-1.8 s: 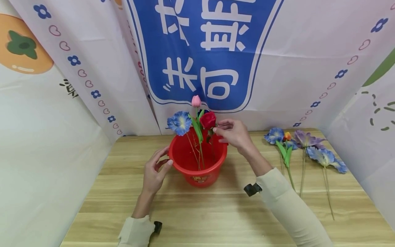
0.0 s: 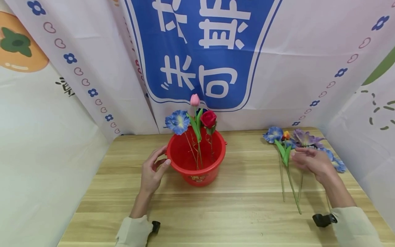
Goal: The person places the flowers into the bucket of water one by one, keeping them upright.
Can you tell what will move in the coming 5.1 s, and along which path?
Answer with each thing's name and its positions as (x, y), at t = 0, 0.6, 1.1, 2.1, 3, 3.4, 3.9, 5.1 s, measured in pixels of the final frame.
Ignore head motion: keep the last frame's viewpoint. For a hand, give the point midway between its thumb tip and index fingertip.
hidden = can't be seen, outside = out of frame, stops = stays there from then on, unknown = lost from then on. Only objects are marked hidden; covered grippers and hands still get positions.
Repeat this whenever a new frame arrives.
orange-yellow tulip: (286, 159) (286, 159) (285, 159) (288, 153) (277, 132) (267, 122) (251, 111) (218, 97)
right hand: (287, 151) (281, 159) (279, 160) (283, 154) (272, 133) (261, 124) (245, 115) (213, 99)

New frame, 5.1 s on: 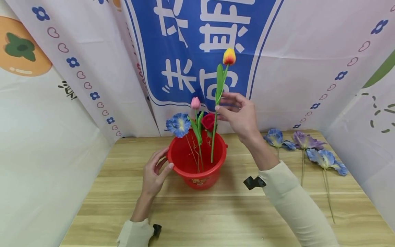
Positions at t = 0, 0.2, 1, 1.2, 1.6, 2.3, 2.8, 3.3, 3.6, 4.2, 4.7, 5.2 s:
orange-yellow tulip: (218, 99) (208, 109) (191, 129) (190, 132) stops
right hand: (213, 102) (203, 110) (187, 133) (186, 136) (188, 140) (217, 134) (251, 131) (268, 140) (273, 146) (276, 152) (272, 157) (270, 158)

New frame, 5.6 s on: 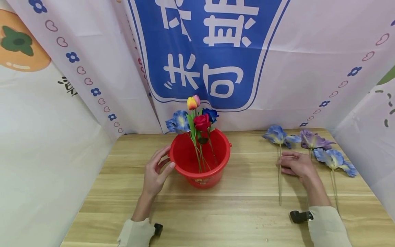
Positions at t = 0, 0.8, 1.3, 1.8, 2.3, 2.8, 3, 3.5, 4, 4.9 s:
blue iris flower: (280, 149) (268, 131) (253, 114) (236, 100) (224, 97) (212, 110) (207, 112) (205, 118) (207, 120) (212, 117)
right hand: (274, 157) (260, 143) (245, 128) (229, 114) (216, 111) (207, 122) (203, 124) (203, 130) (203, 129) (206, 118)

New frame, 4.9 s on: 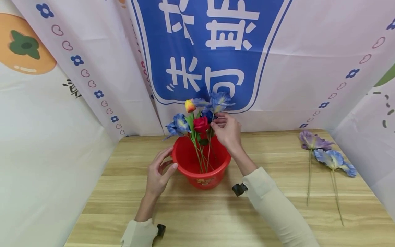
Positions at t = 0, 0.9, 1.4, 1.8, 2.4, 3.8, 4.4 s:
blue iris flower: (214, 118) (204, 123) (206, 118) (204, 120) (203, 125) stops
right hand: (208, 119) (199, 125) (201, 119) (199, 120) (199, 124) (236, 129) (284, 139)

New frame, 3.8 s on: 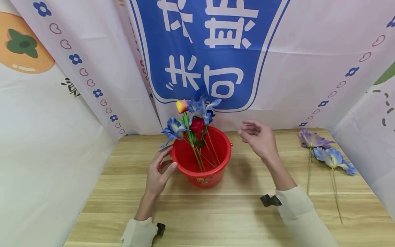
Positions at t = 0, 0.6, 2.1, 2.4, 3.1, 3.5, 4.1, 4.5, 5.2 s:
purple iris flower: (310, 150) (310, 150) (310, 151) (307, 150) (300, 134) (290, 124) (265, 114) (244, 111) (203, 99)
right hand: (235, 128) (283, 137) (300, 162) (299, 162) (291, 150) (282, 142) (259, 135) (240, 132) (202, 117)

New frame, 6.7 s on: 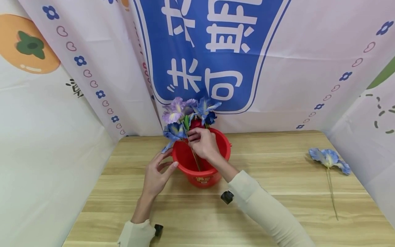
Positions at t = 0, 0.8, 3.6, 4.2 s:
right hand: (182, 139) (190, 140) (325, 174) (320, 174)

